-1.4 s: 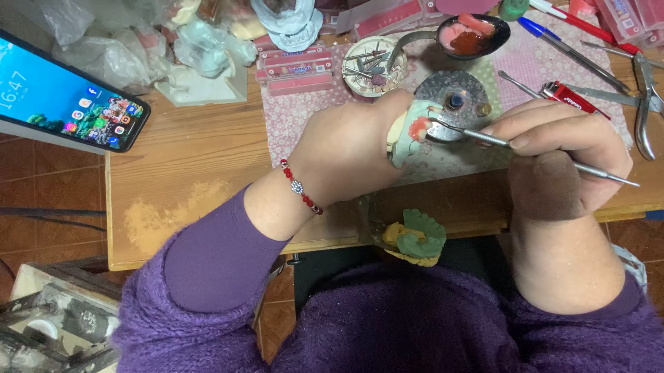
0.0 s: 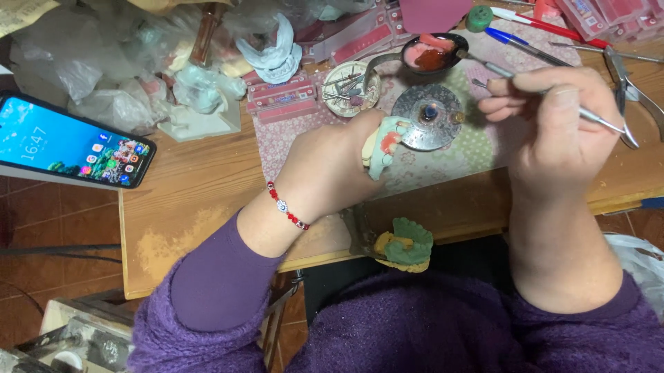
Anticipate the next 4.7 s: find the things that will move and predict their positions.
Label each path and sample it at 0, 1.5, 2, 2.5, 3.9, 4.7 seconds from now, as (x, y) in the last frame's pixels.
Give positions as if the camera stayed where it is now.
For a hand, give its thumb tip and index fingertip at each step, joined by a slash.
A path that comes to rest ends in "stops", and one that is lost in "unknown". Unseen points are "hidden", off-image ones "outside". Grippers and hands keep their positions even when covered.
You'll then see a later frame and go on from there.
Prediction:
metal wax spatula with thick handle: (545, 91) (508, 109) (525, 85) (534, 89) (487, 202) (457, 207)
left hand: (379, 172)/(382, 134) (373, 166)/(378, 129) (372, 171)/(380, 130) (374, 169)/(379, 129) (385, 176)/(402, 122) (384, 176)/(396, 126)
right hand: (558, 82)/(526, 79) (515, 96)/(491, 99) (526, 77)/(511, 69) (535, 80)/(520, 74) (486, 216)/(464, 204) (452, 224)/(435, 208)

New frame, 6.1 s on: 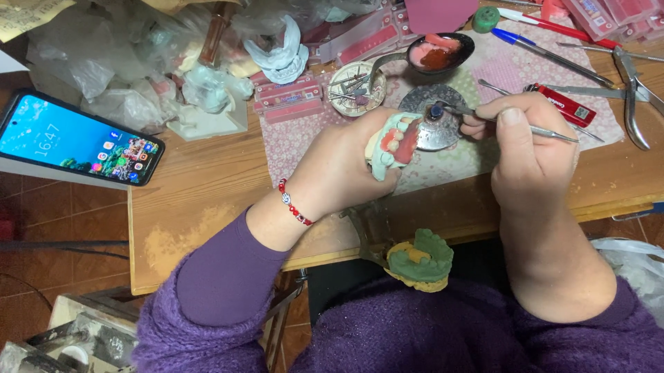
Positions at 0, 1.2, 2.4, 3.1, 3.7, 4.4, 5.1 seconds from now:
metal wax spatula with thick handle: (507, 123) (464, 211) (463, 208) (467, 206) (479, 197) (477, 199) (488, 191)
right hand: (508, 113)/(486, 112) (450, 230)/(440, 204) (454, 226)/(445, 208) (461, 218)/(450, 203) (475, 211)/(460, 193) (467, 208)/(457, 196) (483, 192)/(469, 186)

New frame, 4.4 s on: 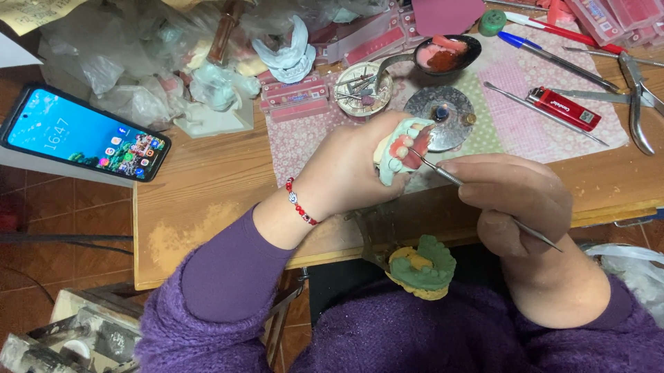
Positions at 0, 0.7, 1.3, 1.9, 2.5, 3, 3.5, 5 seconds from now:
metal dental articulator with casts and pink wax denture: (404, 148) (406, 151) (405, 150) (379, 120) (362, 129) (350, 175) (325, 280) (361, 160)
metal wax spatula with thick handle: (486, 199) (497, 191) (501, 190) (518, 164) (487, 180) (548, 175) (458, 182) (527, 110)
left hand: (405, 171)/(415, 127) (403, 171)/(416, 127) (402, 172)/(417, 128) (391, 152)/(387, 82) (386, 145)/(367, 81) (331, 206)/(353, 134) (367, 271)/(387, 259) (362, 102)/(364, 83)
right hand: (475, 208)/(465, 195) (492, 192)/(478, 186) (496, 181)/(480, 187) (487, 227)/(512, 195) (422, 249)/(479, 182) (471, 268)/(536, 211) (478, 283)/(469, 225) (542, 99)/(512, 96)

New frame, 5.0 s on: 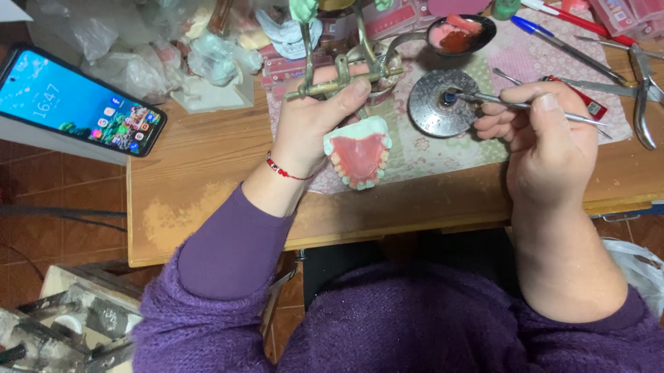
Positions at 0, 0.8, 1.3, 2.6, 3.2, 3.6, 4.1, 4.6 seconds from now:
metal wax spatula with thick handle: (528, 108) (541, 53) (476, 151) (464, 179) (511, 108) (514, 109) (515, 109) (518, 106)
left hand: (362, 91)/(364, 71) (365, 93)/(369, 78) (360, 99)/(364, 85) (354, 95)/(363, 83) (358, 94)/(364, 85) (363, 100)/(369, 92) (364, 97)/(370, 96) (361, 97)/(369, 89)
right hand: (544, 98)/(514, 93) (564, 37)/(541, 38) (491, 143)/(469, 152) (481, 181)/(462, 180) (534, 92)/(506, 96) (537, 93)/(509, 96) (541, 94)/(511, 96) (534, 93)/(514, 94)

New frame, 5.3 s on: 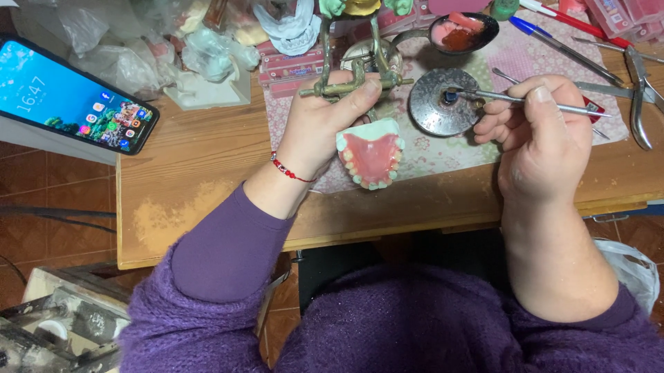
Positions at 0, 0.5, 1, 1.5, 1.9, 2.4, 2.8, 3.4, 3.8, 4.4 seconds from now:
metal wax spatula with thick handle: (529, 103) (533, 103) (534, 102) (528, 115) (473, 178) (474, 184) (474, 183) (474, 186) (493, 164) (563, 56)
left hand: (373, 90)/(380, 84) (373, 91)/(380, 83) (374, 88)/(381, 89) (375, 90)/(382, 82) (372, 96)/(377, 93) (372, 93)/(377, 101) (370, 91)/(376, 94) (366, 80)/(375, 72) (364, 76)/(374, 69) (368, 79)/(373, 65)
right hand: (544, 89)/(525, 89) (546, 90)/(527, 90) (548, 89)/(528, 90) (539, 107)/(517, 100) (483, 182)/(456, 180) (487, 195)/(456, 189) (486, 196)/(457, 186) (473, 192)/(449, 195) (498, 160)/(480, 156) (582, 40)/(553, 38)

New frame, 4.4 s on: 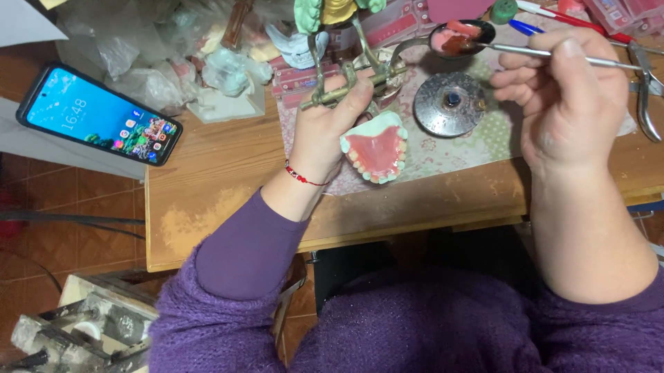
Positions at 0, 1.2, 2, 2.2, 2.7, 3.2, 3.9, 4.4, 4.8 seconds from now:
metal wax spatula with thick handle: (555, 57) (476, 169) (475, 160) (479, 157) (518, 114) (542, 52) (478, 147) (485, 149) (487, 162)
left hand: (366, 90)/(372, 76) (360, 87)/(372, 82) (361, 89)/(368, 107) (363, 90)/(372, 106) (362, 89)/(371, 100) (362, 88)/(371, 91) (363, 90)/(372, 94) stops
right hand: (571, 40)/(544, 40) (486, 171)/(460, 168) (475, 165)/(455, 153) (479, 162)/(463, 151) (526, 105)/(500, 113) (558, 37)/(534, 34) (488, 147)/(470, 146) (496, 152)/(476, 145) (489, 166)/(477, 161)

